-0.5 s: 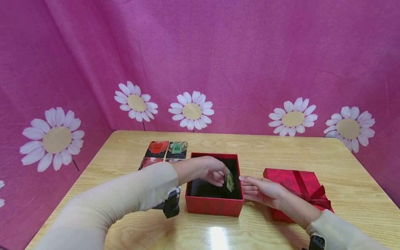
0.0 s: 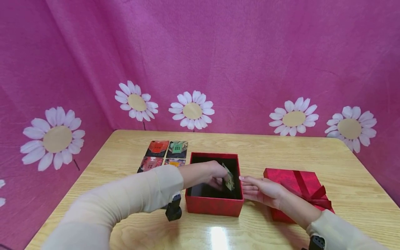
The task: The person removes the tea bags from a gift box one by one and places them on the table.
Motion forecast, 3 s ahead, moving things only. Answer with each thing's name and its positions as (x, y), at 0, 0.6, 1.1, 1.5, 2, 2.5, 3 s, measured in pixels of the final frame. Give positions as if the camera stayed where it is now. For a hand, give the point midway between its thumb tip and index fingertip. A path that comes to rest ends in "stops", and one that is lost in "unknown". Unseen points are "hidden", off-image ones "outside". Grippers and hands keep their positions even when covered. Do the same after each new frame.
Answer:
tea bag with pale yellow label: (228, 180) (220, 173) (210, 168) (199, 168) (173, 170) (145, 172) hidden
left hand: (229, 178) (218, 171) (206, 163) (193, 162) (168, 167) (144, 168) unknown

